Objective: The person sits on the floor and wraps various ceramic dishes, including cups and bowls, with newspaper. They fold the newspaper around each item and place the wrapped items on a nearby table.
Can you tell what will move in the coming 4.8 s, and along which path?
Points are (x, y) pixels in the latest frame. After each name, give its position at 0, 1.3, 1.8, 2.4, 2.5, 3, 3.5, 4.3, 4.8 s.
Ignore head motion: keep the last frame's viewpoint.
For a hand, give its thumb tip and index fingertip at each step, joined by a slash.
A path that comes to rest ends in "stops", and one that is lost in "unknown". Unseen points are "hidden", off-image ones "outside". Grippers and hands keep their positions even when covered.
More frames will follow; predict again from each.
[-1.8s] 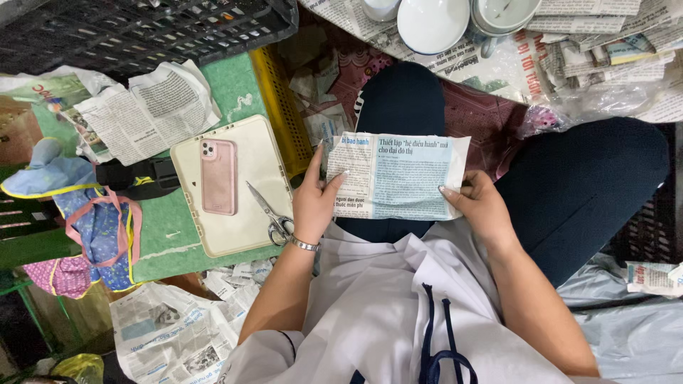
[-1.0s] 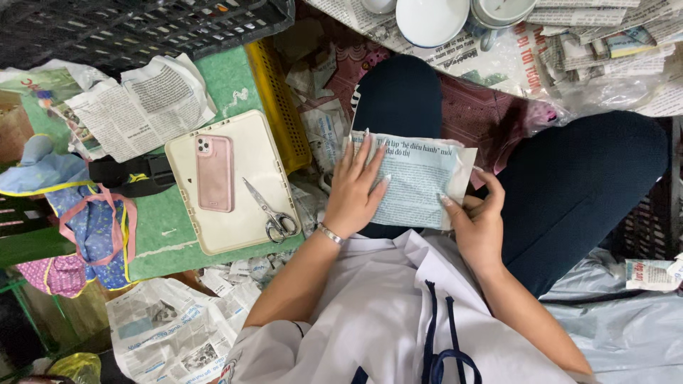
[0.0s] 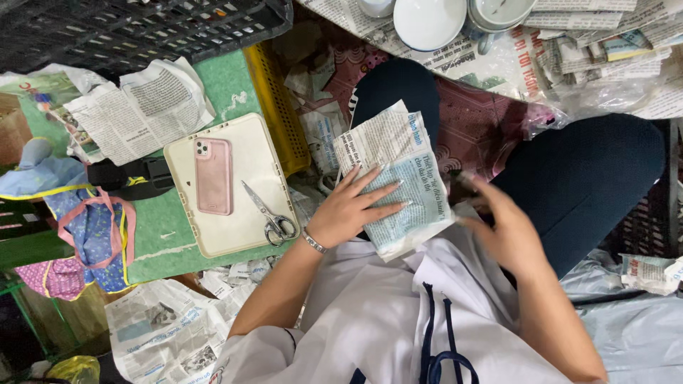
newspaper piece with light blue panel: (395, 179) (384, 169) (386, 169) (391, 166) (390, 167) (390, 169) (435, 157) (431, 207) (432, 212)
left hand: (372, 210)/(405, 205) (359, 177)/(344, 176) (405, 188)/(400, 151) (386, 168)/(355, 131) (369, 162)/(343, 135) (357, 174)/(357, 159) (405, 188)/(410, 176) (413, 197)/(424, 194) (415, 207)/(418, 189)
right hand: (463, 223)/(473, 182) (413, 174)/(431, 175) (420, 173)/(437, 156) (413, 178)/(413, 192) (415, 178)/(413, 190) (431, 179)/(428, 182) (452, 180)/(451, 169) (455, 215)/(437, 195) (444, 208)/(442, 187)

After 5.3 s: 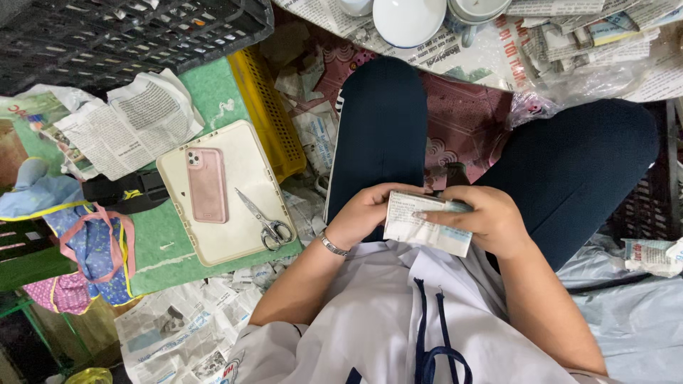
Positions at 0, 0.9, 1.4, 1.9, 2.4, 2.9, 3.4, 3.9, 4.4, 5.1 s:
newspaper piece with light blue panel: (428, 223) (476, 120) outside outside outside outside outside outside outside outside
left hand: (405, 202)/(421, 191) (447, 103)/(454, 89) (587, 39)/outside (554, 26)/outside (578, 41)/outside (568, 41)/outside (577, 50)/outside (580, 30)/outside (578, 67)/outside (578, 71)/outside
right hand: (447, 225)/(426, 217) (492, 117)/(492, 100) outside (615, 1)/outside (618, 0)/outside outside outside outside outside outside

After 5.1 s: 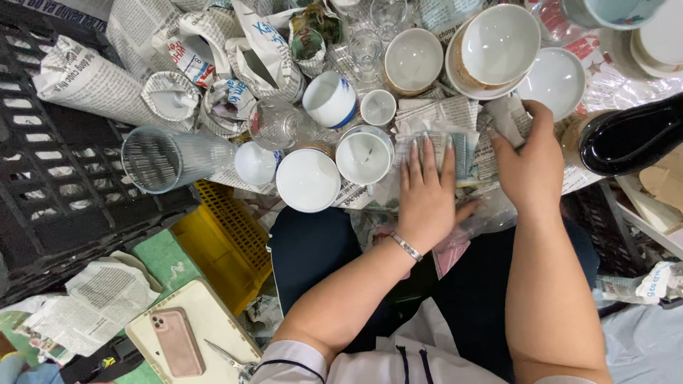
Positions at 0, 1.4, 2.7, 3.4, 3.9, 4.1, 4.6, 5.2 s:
newspaper piece with light blue panel: (438, 158) (430, 154) (436, 162) (423, 154) (423, 154) (423, 154) hidden hidden
crumpled newspaper sheet with blue lettering: hidden outside outside outside outside outside (407, 158) (418, 174)
left hand: (479, 203)/(445, 144) (403, 191)/(378, 158) (415, 190)/(398, 176) (432, 213)/(427, 188) (424, 195)/(423, 178) (419, 192)/(419, 175) (379, 221)/(366, 120) (443, 214)/(385, 144)
right hand: (494, 137)/(531, 103) (447, 168)/(480, 135) (445, 167)/(475, 144) outside outside outside (444, 186)/(430, 173) (423, 177)/(440, 118)

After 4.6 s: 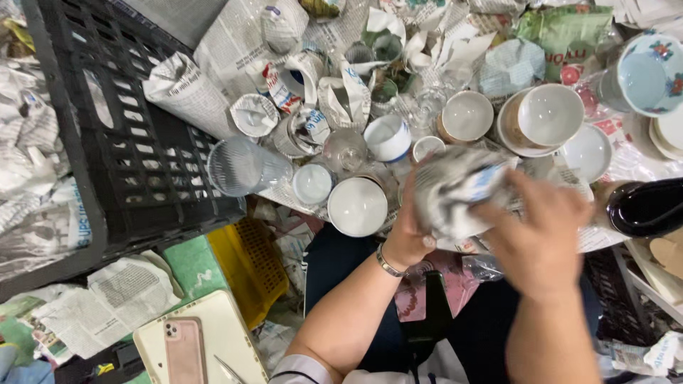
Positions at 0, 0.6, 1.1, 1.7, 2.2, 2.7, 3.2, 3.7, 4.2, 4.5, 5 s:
crumpled newspaper sheet with blue lettering: (461, 192) (465, 209) (461, 198) (454, 202) (464, 202) (469, 199) (465, 198) (460, 202) (503, 219) (510, 243) (501, 228)
blue and white patterned ceramic bowl: hidden hidden hidden hidden hidden hidden hidden hidden (568, 32) (497, 11) (464, 43)
left hand: (437, 241)/(428, 156) (486, 246)/(446, 178) (403, 211)/(411, 165) (449, 228)/(430, 165) (429, 218)/(432, 168) (403, 197)/(409, 165) (418, 205)/(426, 181) (419, 206)/(420, 191) (423, 198)/(433, 205) (437, 198)/(452, 197) (427, 188)/(444, 187)
right hand: (487, 223)/(479, 208) (464, 214)/(488, 164) (526, 182)/(502, 163) (470, 218)/(477, 197) (543, 174)/(536, 171) (462, 221)/(479, 215) (492, 199)/(516, 168) (498, 203)/(504, 172) (590, 46)/(611, 7) (520, 4)/outside (501, 19)/outside

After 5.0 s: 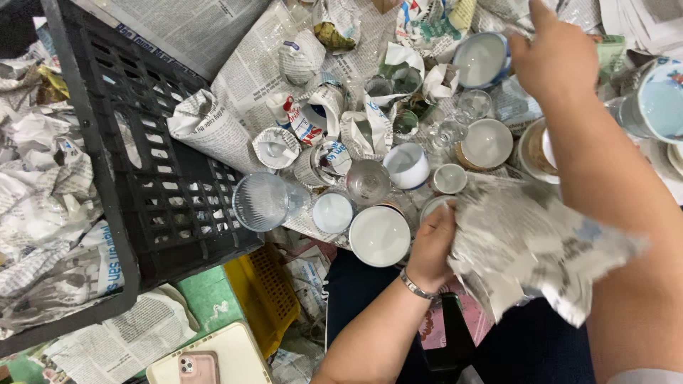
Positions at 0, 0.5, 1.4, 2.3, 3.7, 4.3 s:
crumpled newspaper sheet with blue lettering: (528, 251) (539, 245) outside outside outside outside
left hand: (449, 211)/(466, 209) (462, 249)/(461, 225) outside outside/(458, 376) (466, 379)/(448, 380) outside
right hand: (515, 43)/(537, 11) (509, 354)/(599, 357) outside outside outside outside

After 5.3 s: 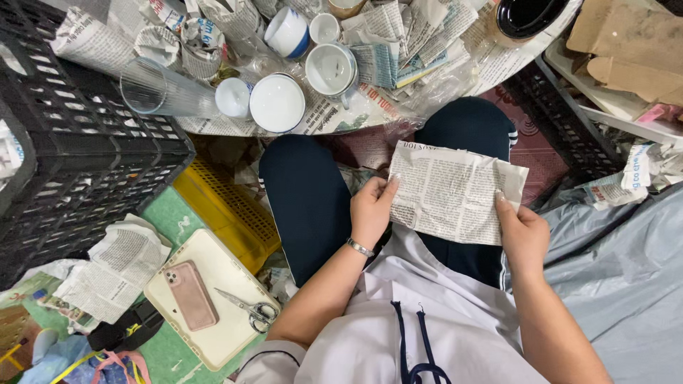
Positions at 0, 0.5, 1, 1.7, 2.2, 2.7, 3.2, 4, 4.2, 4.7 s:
crumpled newspaper sheet with blue lettering: (455, 193) (460, 193) (464, 200) (479, 207) (466, 213) (459, 199) (460, 195) (463, 193) (460, 190) (462, 196)
left hand: (397, 178)/(393, 185) (472, 226)/(468, 179) (465, 238)/(468, 190) (435, 232)/(464, 232) (422, 243)/(453, 232) (425, 203)/(427, 201) (431, 190)/(410, 168) (443, 231)/(431, 168) (446, 228)/(423, 161) (444, 219)/(421, 161)
right hand: (501, 200)/(494, 208) (501, 208)/(502, 206) (492, 244)/(488, 249) (547, 235)/(565, 203) (514, 245)/(486, 229) (486, 204)/(489, 204) (485, 192)/(511, 173) (439, 227)/(445, 197) (448, 215)/(456, 182) (493, 206)/(507, 177)

